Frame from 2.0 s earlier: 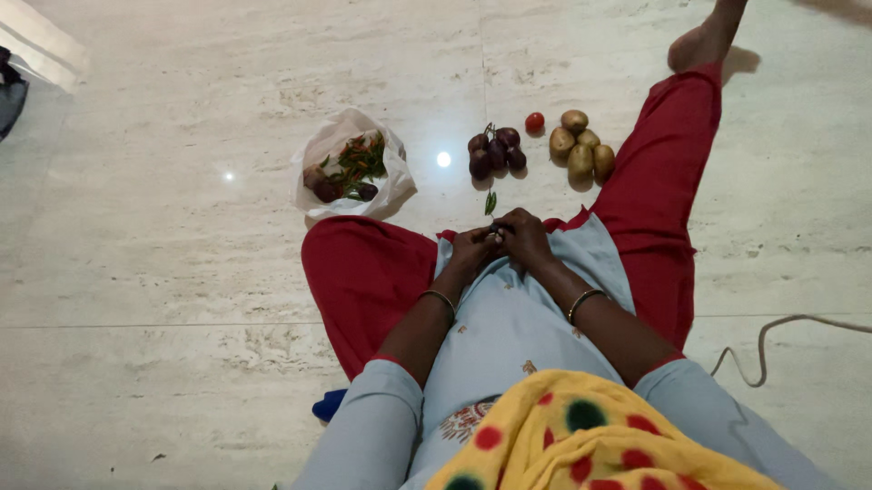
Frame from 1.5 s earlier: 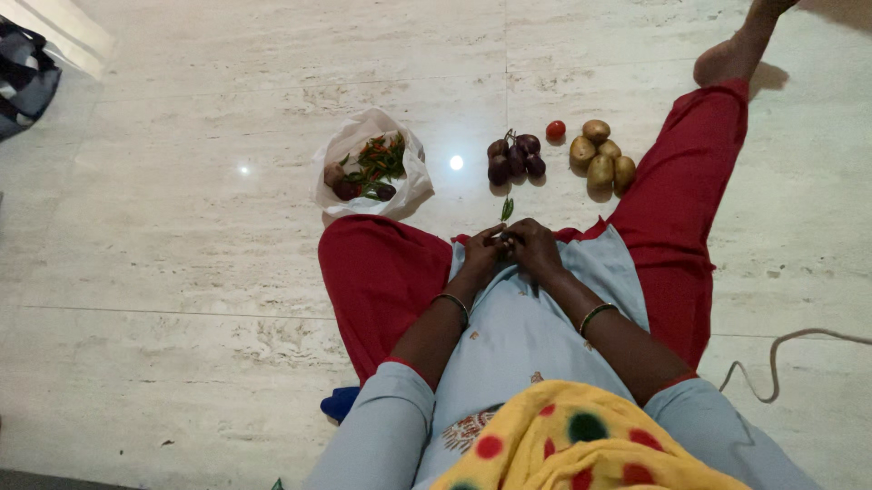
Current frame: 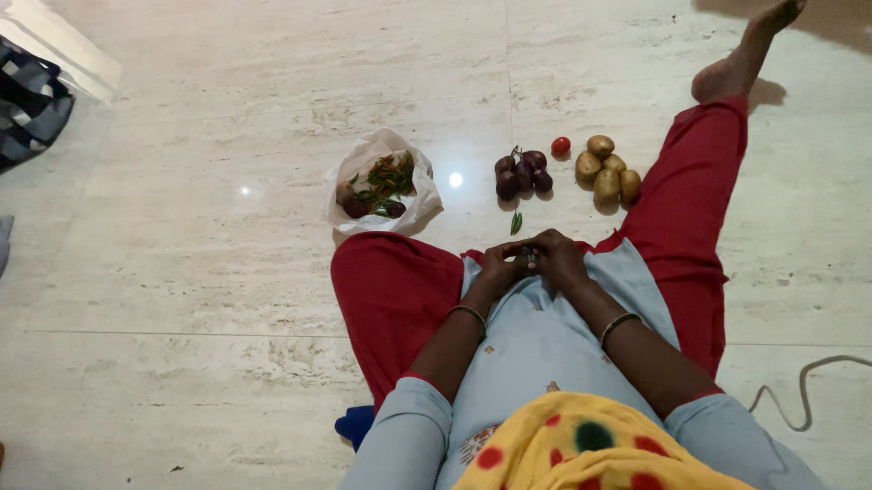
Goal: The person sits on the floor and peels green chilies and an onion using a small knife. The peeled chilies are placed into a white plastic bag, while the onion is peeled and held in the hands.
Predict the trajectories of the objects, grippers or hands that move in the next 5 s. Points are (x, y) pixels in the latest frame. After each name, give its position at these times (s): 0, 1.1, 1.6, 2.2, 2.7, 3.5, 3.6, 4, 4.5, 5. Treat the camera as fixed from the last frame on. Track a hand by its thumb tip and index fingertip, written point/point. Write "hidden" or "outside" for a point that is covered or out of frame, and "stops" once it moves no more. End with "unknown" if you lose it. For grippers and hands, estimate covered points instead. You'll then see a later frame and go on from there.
right hand: (533, 262)/(527, 244) (530, 255)/(524, 247) (527, 252)/(524, 243) (524, 255)/(521, 246) (522, 260)/(519, 249) (525, 255)/(519, 246) (526, 251)/(523, 243) (525, 248)/(520, 240) (522, 249)/(518, 239) (520, 255)/(516, 245)

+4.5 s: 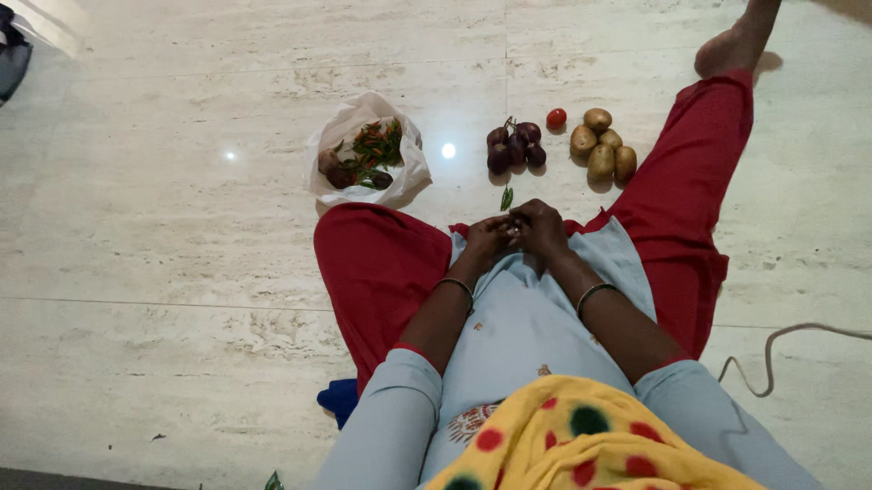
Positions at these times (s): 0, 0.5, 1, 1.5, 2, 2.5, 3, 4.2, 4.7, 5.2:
small dark blue knife: (518, 222) (513, 225) (514, 225) (518, 223) (519, 224) (519, 222) (519, 224) (515, 223) (547, 195) (551, 191)
green chili: (510, 226) (503, 225) (505, 227) (509, 227) (509, 228) (508, 228) (509, 228) (507, 219) (497, 198) (501, 196)
left hand: (513, 233)/(514, 218) (511, 231)/(511, 213) (510, 233)/(507, 216) (514, 231)/(515, 215) (515, 233)/(516, 214) (515, 234)/(515, 215) (515, 238)/(514, 216) (511, 229)/(509, 209) (496, 210)/(493, 201) (501, 209)/(493, 204)
right hand: (516, 221)/(512, 211) (514, 227)/(510, 217) (513, 226)/(511, 216) (515, 225)/(511, 215) (518, 224)/(513, 214) (517, 221)/(514, 212) (517, 224)/(514, 215) (513, 230)/(510, 219) (543, 191)/(547, 180) (549, 186)/(551, 174)

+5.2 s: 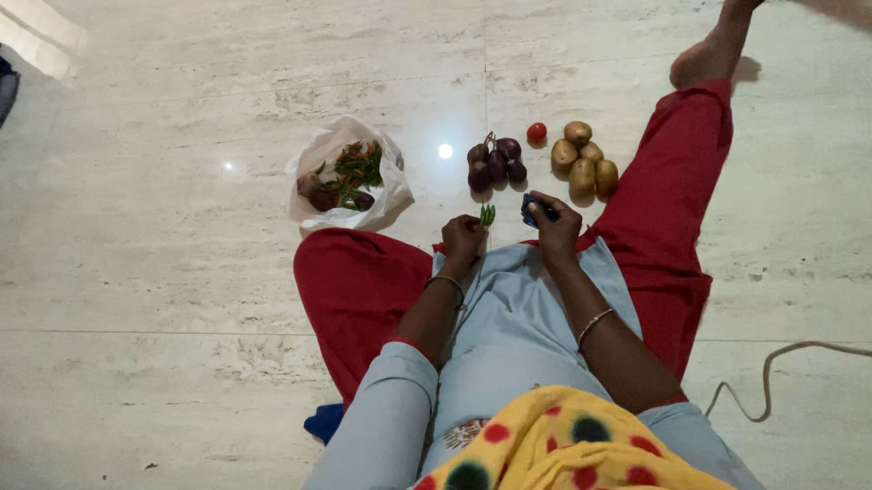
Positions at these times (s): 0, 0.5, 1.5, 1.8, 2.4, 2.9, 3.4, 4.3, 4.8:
small dark blue knife: (533, 210) (533, 216) (513, 225) (516, 224) (524, 220) (518, 225) (519, 228) (514, 236) (511, 235)
green chili: hidden hidden hidden hidden (432, 203) (489, 230) (505, 240) stops
left hand: (485, 226)/(477, 221) (417, 169)/(414, 165) (364, 167)/(353, 154) (348, 175)/(340, 171) (451, 200)/(436, 191) (495, 237)/(494, 226) (508, 248)/(510, 231) stops
right hand: (530, 205)/(532, 193) (530, 209)/(532, 198) (508, 223)/(508, 213) (511, 222)/(511, 212) (521, 217)/(521, 205) (515, 226)/(514, 214) (517, 227)/(514, 216) (507, 249)/(505, 234) (507, 250)/(507, 230)

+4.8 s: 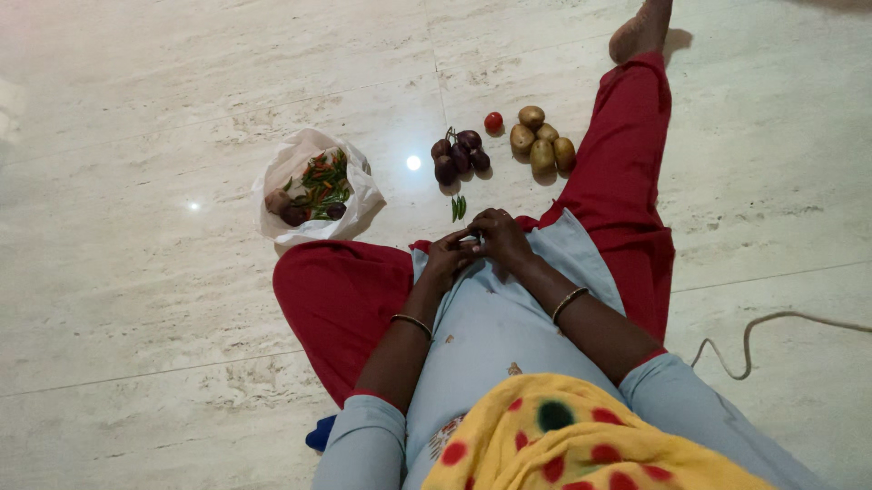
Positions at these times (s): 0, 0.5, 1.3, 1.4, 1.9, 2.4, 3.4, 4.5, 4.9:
right hand: (475, 249)/(472, 229) (468, 248)/(467, 234) (476, 233)/(470, 225) (475, 238)/(469, 229) (473, 242)/(468, 229) (473, 248)/(475, 236) (478, 249)/(473, 231) (481, 243)/(477, 233) (476, 228)/(470, 220)

